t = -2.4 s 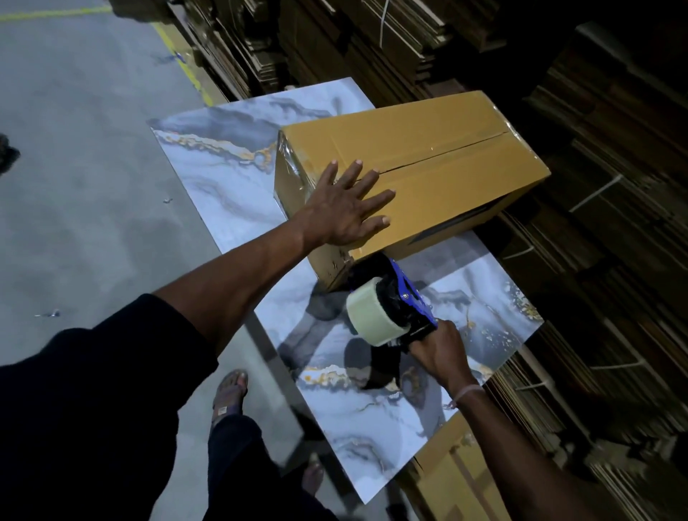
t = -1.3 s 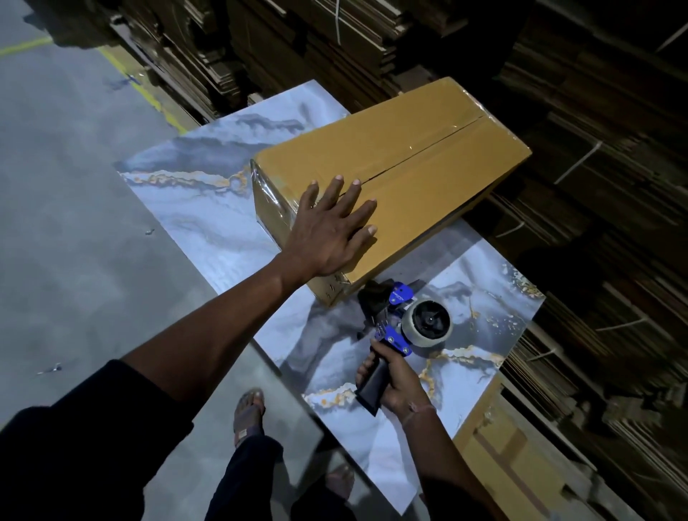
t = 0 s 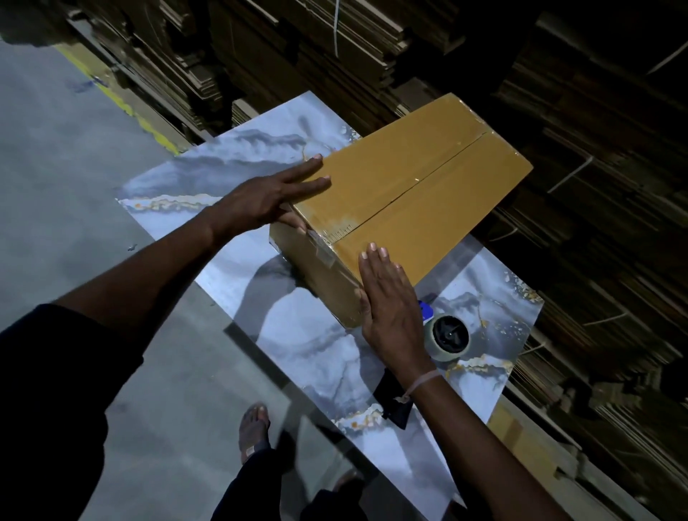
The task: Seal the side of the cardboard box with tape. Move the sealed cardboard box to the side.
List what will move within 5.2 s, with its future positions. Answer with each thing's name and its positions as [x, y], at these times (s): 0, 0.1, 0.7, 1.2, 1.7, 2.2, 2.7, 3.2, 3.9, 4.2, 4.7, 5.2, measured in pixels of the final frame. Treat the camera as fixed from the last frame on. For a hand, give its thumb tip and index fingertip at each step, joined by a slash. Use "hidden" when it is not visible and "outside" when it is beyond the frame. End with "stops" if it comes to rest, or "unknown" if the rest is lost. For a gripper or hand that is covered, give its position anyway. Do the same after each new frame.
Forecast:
brown cardboard box with scuffed end: [400, 202] [399, 202] [396, 197] [399, 197] [400, 200] [406, 202] [398, 201] [352, 181] [245, 124] [238, 121] [247, 127] [258, 148]
left hand: [303, 224]/[331, 176] [295, 223]/[327, 174] [276, 200]/[289, 187] [284, 177]/[304, 168] [288, 172]/[305, 173] [290, 176]/[308, 174] [350, 162]/[359, 156] [299, 146]/[316, 123] [168, 86]/[188, 56] [165, 94]/[185, 59] [204, 108]/[206, 63] [375, 269]/[389, 230]
right hand: [362, 286]/[368, 252] [352, 274]/[355, 237] [288, 201]/[294, 163] [293, 209]/[296, 162] [341, 265]/[349, 227] [388, 282]/[416, 251] [431, 237]/[463, 237] [374, 209]/[408, 214] [264, 152]/[307, 152] [254, 147]/[300, 151] [260, 153]/[306, 160] [401, 294]/[447, 301]

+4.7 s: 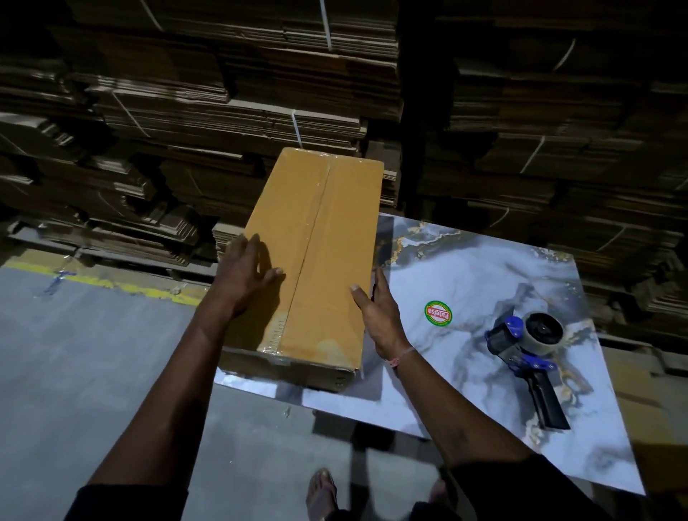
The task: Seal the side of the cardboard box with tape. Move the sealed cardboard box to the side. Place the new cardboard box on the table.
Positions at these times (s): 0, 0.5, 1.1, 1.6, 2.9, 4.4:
brown cardboard box with scuffed end: [306, 263] [246, 255] stops
plain brown cardboard box: hidden outside outside outside outside [459, 274]
left hand: [280, 272]/[257, 235] [506, 326]/[487, 287] outside outside outside [451, 318]/[418, 273]
right hand: [349, 284]/[374, 265] [536, 333]/[560, 315] outside outside outside [523, 319]/[541, 286]

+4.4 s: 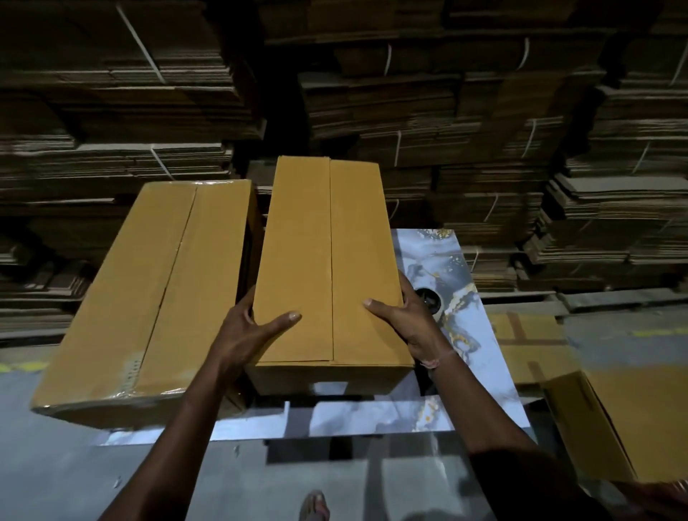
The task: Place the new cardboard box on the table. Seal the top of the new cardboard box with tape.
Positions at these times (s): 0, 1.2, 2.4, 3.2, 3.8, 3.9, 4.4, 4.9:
blue and black tape dispenser: [426, 304] [419, 324] [435, 215] [374, 156] [351, 159] [348, 158] [346, 160] [348, 167]
plain brown cardboard box: [330, 271] [321, 282] [367, 305] [376, 282] stops
left hand: [295, 316]/[268, 279] [353, 294]/[329, 262] [350, 270]/[317, 247] [332, 189]/[317, 172] [332, 184]/[323, 153] [330, 185]/[322, 155] [328, 187]/[325, 174] [327, 187]/[324, 186]
right hand: [364, 300]/[383, 266] [418, 361]/[428, 358] [424, 232]/[423, 237] [357, 170]/[359, 175] [348, 177]/[360, 176] [347, 177]/[358, 174] [344, 182]/[356, 174] [343, 190]/[354, 186]

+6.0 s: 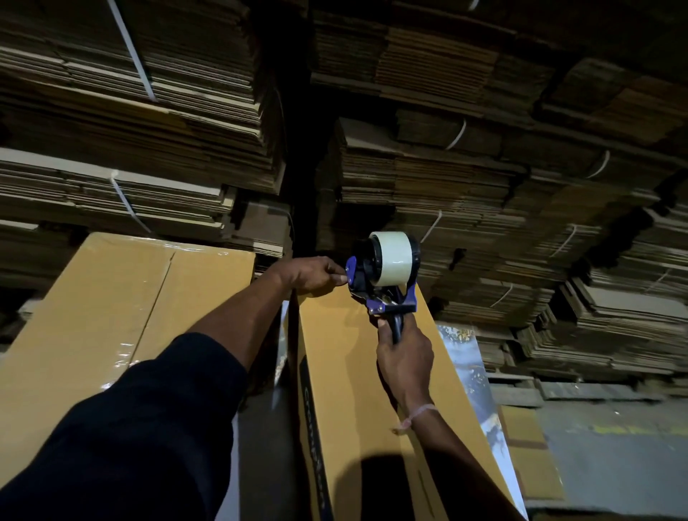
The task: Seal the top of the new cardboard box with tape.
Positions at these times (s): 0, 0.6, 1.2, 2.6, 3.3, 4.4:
blue and black tape dispenser: [385, 279] [394, 305] [394, 304] [404, 347] [410, 366] [438, 455]
left hand: [347, 276]/[348, 287] [349, 270]/[343, 289] [354, 274]/[359, 283] [361, 311]/[376, 282] [362, 340]/[382, 310] [374, 381]/[396, 356]
right hand: [386, 322]/[395, 312] [394, 352]/[402, 340] [395, 353]/[402, 344] [409, 403]/[416, 391] [415, 426]/[419, 415] outside/[451, 510]

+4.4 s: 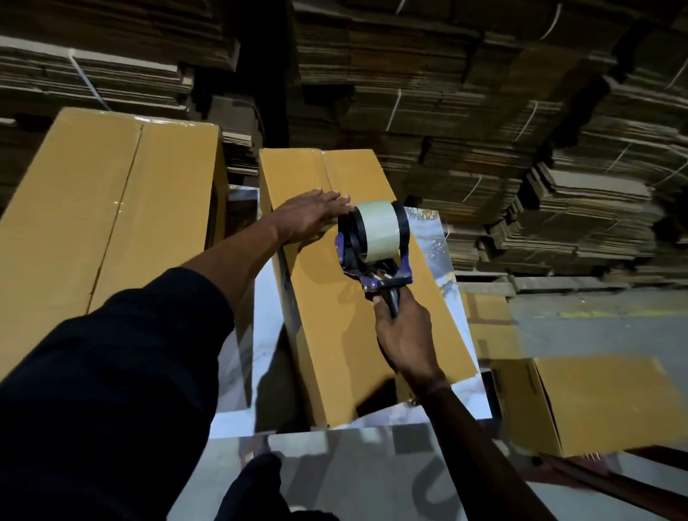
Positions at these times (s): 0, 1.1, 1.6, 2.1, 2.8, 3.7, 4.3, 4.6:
blue and black tape dispenser: [375, 250] [407, 334] [388, 285] [383, 275] [409, 338] [419, 395] [411, 387] [408, 380]
plain brown cardboard box: [357, 285] [357, 285] [343, 250] [341, 242] [344, 244] stops
left hand: [332, 221]/[350, 202] [350, 264]/[363, 250] [345, 261]/[356, 247] [334, 252]/[355, 240] [355, 298]/[377, 287] [370, 308]/[386, 290] [374, 321]/[390, 305] [367, 319]/[391, 305]
right hand: [381, 298]/[387, 289] [410, 391]/[412, 370] [390, 337]/[395, 327] [386, 326]/[391, 316] [411, 394]/[415, 407] [413, 450]/[425, 474] [394, 430]/[403, 449] [391, 416]/[394, 416]

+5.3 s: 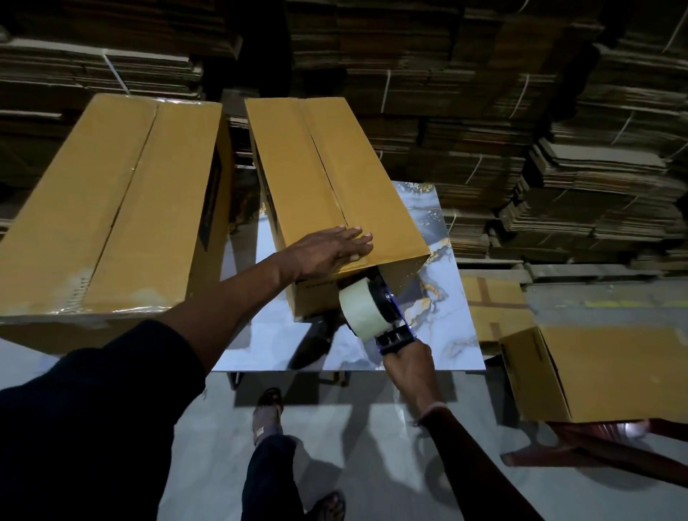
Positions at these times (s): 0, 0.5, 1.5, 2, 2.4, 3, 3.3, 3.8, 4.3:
blue and black tape dispenser: [374, 314] [412, 332] [428, 317] [421, 310] stops
plain brown cardboard box: [330, 198] [330, 198] [330, 198] [330, 198] [330, 198] [327, 191] [327, 189] [308, 199] [307, 199]
left hand: [364, 260]/[378, 241] [369, 261]/[375, 239] [378, 285]/[374, 233] [358, 285]/[372, 231] [363, 273]/[363, 228] [310, 182]/[287, 159] [310, 173]/[284, 144] [296, 162]/[256, 136] [304, 168]/[258, 146]
right hand: [382, 346]/[391, 357] [390, 371]/[403, 382] [391, 330]/[393, 339] [391, 284]/[429, 275] [361, 268]/[366, 230] [338, 182]/[359, 157] [337, 174]/[368, 151] [372, 229]/[386, 212] [408, 343]/[423, 364]

